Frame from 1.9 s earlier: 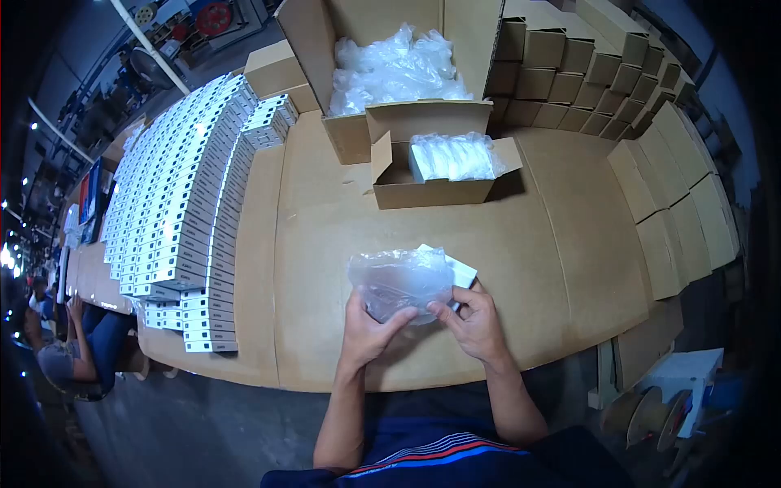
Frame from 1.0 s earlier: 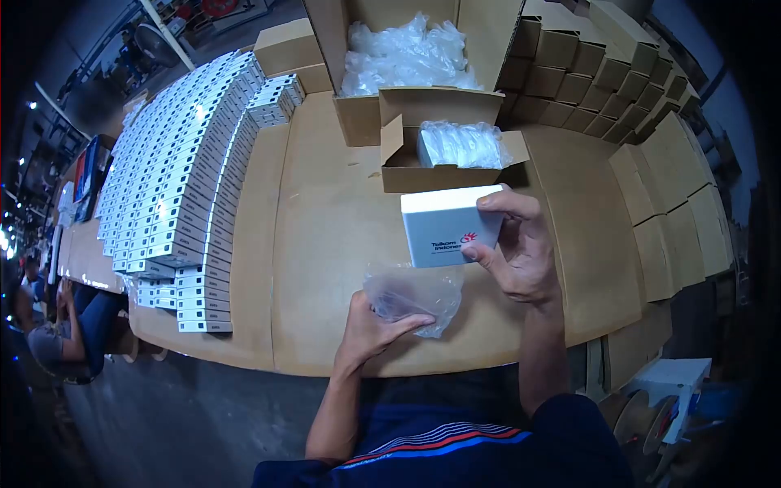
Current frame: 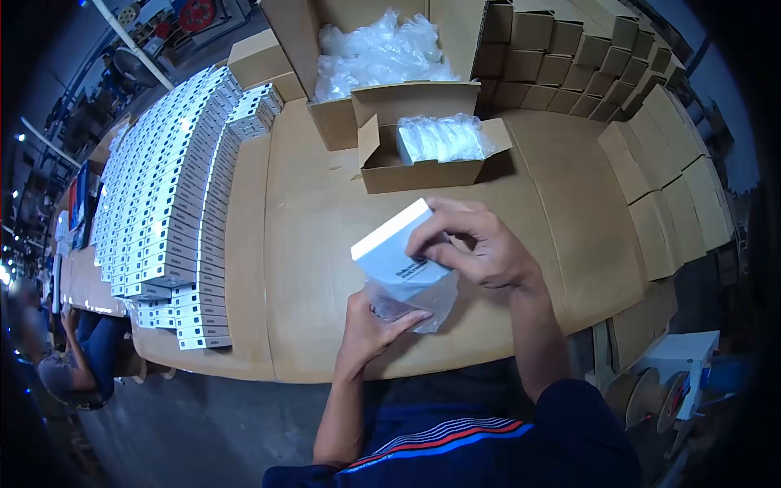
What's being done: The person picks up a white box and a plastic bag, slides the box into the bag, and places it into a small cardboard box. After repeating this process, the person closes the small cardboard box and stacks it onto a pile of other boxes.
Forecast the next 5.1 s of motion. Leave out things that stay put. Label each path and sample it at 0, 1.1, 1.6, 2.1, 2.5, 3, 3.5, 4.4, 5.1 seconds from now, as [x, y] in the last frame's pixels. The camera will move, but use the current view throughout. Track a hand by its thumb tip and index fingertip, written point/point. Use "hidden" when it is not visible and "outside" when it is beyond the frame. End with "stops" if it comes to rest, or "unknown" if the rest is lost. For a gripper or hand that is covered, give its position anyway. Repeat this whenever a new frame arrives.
small white box with logo: [400, 253] [383, 251] [394, 259] [407, 274] [415, 271] [398, 275] [410, 281] [427, 132] [407, 145]
clear plastic bag: [412, 299] [393, 300] [394, 293] [402, 274] [407, 271] [394, 272] [400, 276] [425, 126] [407, 140]
left hand: [428, 311]/[409, 285] [353, 277]/[374, 262] [354, 284]/[368, 262] [358, 279]/[369, 247] [390, 285]/[382, 250] [364, 265]/[384, 267] [375, 272]/[369, 242] [383, 218]/[367, 169] [380, 210]/[355, 160]
right hand: [423, 257]/[413, 251] [433, 261]/[430, 235] [431, 264]/[424, 255] [448, 256]/[436, 254] [422, 283]/[425, 257] [437, 284]/[433, 275] [420, 298]/[413, 273] [433, 154]/[445, 141] [399, 155]/[406, 148]

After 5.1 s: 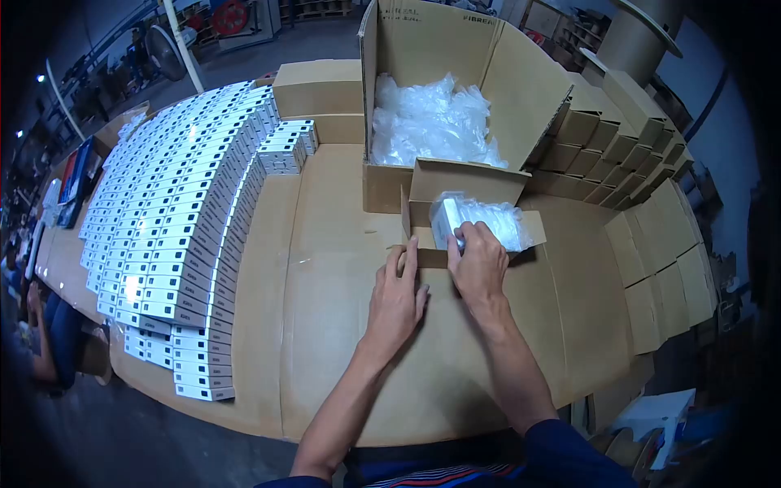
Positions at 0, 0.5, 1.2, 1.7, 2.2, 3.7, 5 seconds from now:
small white box with logo: hidden hidden [280, 158] [289, 185] [544, 177] [492, 342] [485, 356]
left hand: [425, 290]/[413, 238] [335, 245]/[323, 199] [272, 173]/[271, 150] [287, 219]/[282, 196] [457, 132]/[449, 104] [429, 368]/[410, 353] [451, 356]/[450, 356]
right hand: [453, 239]/[461, 233] [446, 205]/[444, 180] [301, 159]/[302, 130] [305, 201]/[309, 172] [540, 192]/[529, 187] [480, 369]/[478, 368] [473, 379]/[477, 374]

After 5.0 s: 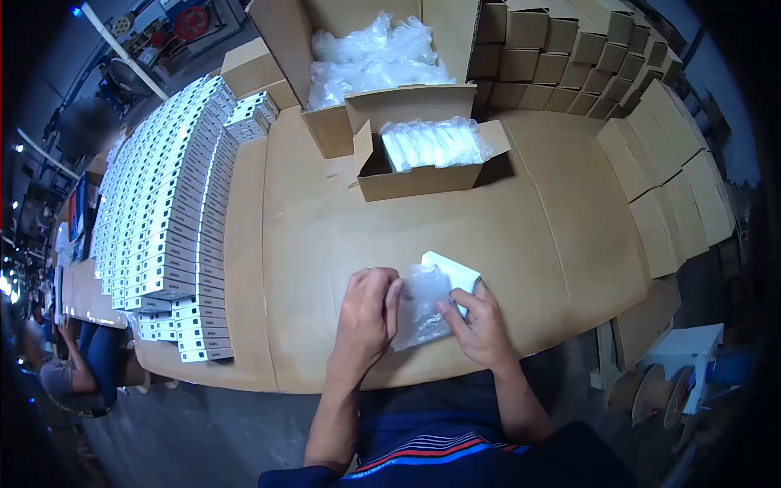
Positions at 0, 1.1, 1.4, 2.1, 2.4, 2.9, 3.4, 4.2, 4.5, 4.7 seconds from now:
small white box with logo: [449, 281] [459, 272] [475, 220] [440, 250] [400, 268] [406, 265] [398, 266] [408, 274] [413, 286] [410, 281]
clear plastic bag: [419, 305] [402, 293] [416, 302] [408, 302] [407, 297] [406, 306] [399, 289] [406, 275] stops
left hand: [394, 280]/[395, 280] [419, 322]/[385, 273] [421, 325]/[390, 282] [413, 322]/[389, 285] [418, 320]/[394, 283] [389, 299]/[390, 278] [358, 283]/[378, 266] [384, 285]/[378, 255] [387, 280]/[399, 277] [378, 275]/[394, 272]
right hand: [437, 307]/[445, 302] [454, 305]/[446, 295] [482, 252]/[525, 193] [451, 254]/[468, 233] [416, 267]/[421, 245] [417, 252]/[427, 236] [434, 270]/[430, 262] [423, 285]/[422, 265] [428, 282]/[416, 273] [454, 270]/[440, 263]

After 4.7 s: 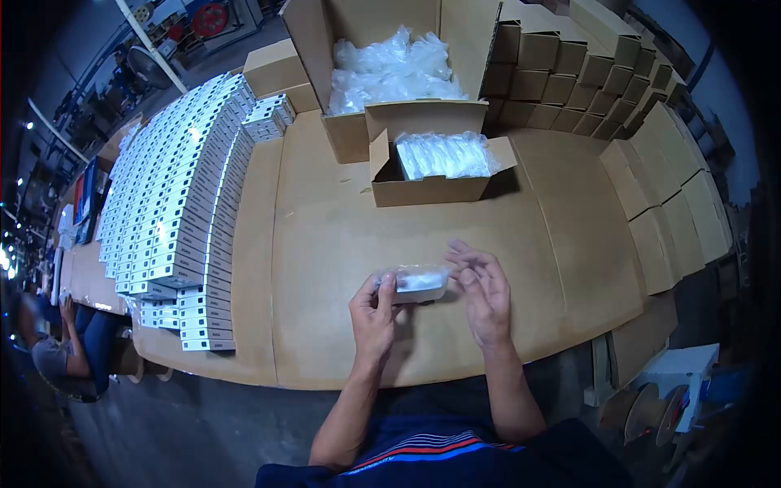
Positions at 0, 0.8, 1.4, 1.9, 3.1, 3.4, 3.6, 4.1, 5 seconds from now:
small white box with logo: [416, 284] [414, 295] [416, 282] [423, 147] [397, 158] stops
clear plastic bag: [412, 282] [412, 291] [411, 282] [422, 143] [397, 155] stops
small white box with logo: hidden hidden hidden hidden hidden hidden hidden [261, 129] [420, 53]
left hand: [388, 274]/[402, 273] [404, 294]/[391, 258] [421, 291]/[418, 277] [385, 207]/[372, 171] [284, 169]/[266, 141] [258, 127]/[248, 108] [260, 139]/[253, 118] [256, 138]/[253, 125] [349, 81]/[348, 67]
right hand: [460, 272]/[448, 265] [430, 306]/[427, 285] [454, 297]/[448, 281] [432, 165]/[441, 148] [375, 136]/[374, 120] [268, 137]/[266, 106] [274, 125]/[273, 93] [279, 125]/[275, 97] [426, 75]/[407, 77]

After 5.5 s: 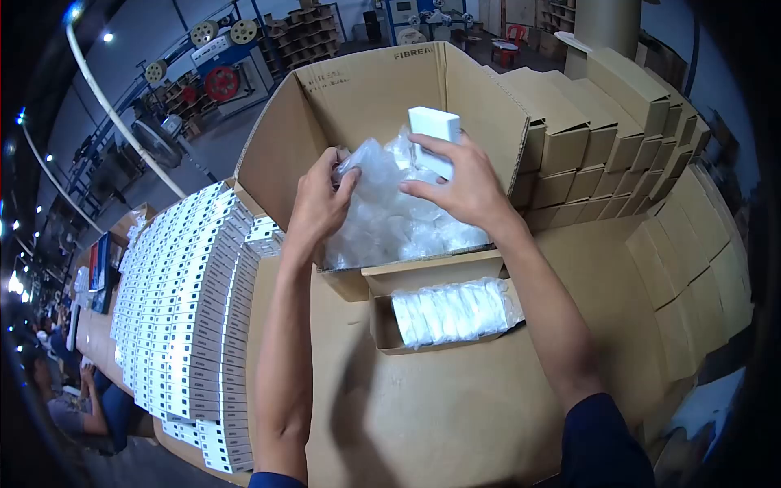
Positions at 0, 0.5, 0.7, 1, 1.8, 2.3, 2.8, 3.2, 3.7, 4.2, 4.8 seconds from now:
small white box with logo: [434, 139] [441, 143] [447, 146] [456, 131] [463, 175] [455, 428] [446, 457] [456, 445] [459, 445] [473, 434] [432, 477]
clear plastic bag: [369, 173] [355, 154] [354, 154] [404, 175] [389, 222] [397, 437] [396, 473] [408, 467] [418, 454] [415, 460] [425, 473]
left hand: [357, 169]/[346, 169] [326, 132]/[331, 143] [331, 133]/[328, 142] [382, 158]/[355, 155] [355, 225]/[358, 231] [348, 432]/[366, 425] [396, 483]/[370, 470] [409, 479]/[383, 472] [379, 450]/[347, 436] [426, 476]/[410, 454] [432, 483]/[420, 463]
right hand: [410, 183]/[414, 143] [432, 165]/[438, 163] [436, 167]/[441, 165] [431, 155]/[443, 153] [468, 177]/[439, 182] [434, 452]/[437, 440] [428, 479]/[427, 475] [439, 472]/[445, 468] [447, 468]/[451, 459] [474, 453]/[475, 437] [453, 481]/[457, 475]

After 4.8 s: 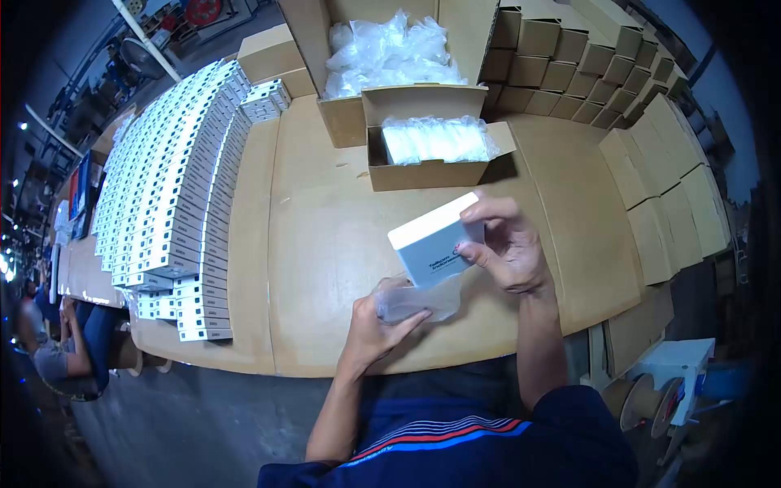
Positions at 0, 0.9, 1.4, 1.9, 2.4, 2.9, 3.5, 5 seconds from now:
small white box with logo: [438, 240] [415, 261] [405, 264] [410, 277] [415, 277] [411, 279] [410, 285] [375, 133]
clear plastic bag: [417, 299] [419, 302] [408, 287] [408, 289] [412, 270] [408, 276] [404, 280] [375, 127]
left hand: [426, 314]/[412, 285] [392, 286]/[397, 271] [366, 273]/[386, 261] [369, 275]/[385, 251] [378, 271]/[375, 243] [383, 269]/[395, 267] [369, 265]/[366, 248] [365, 189]/[359, 152]
right hand: [459, 257]/[466, 223] [436, 237]/[436, 226] [441, 262]/[437, 256] [449, 263]/[440, 256] [425, 280]/[429, 251] [448, 265]/[439, 260] [418, 297]/[415, 274] [373, 145]/[382, 138]

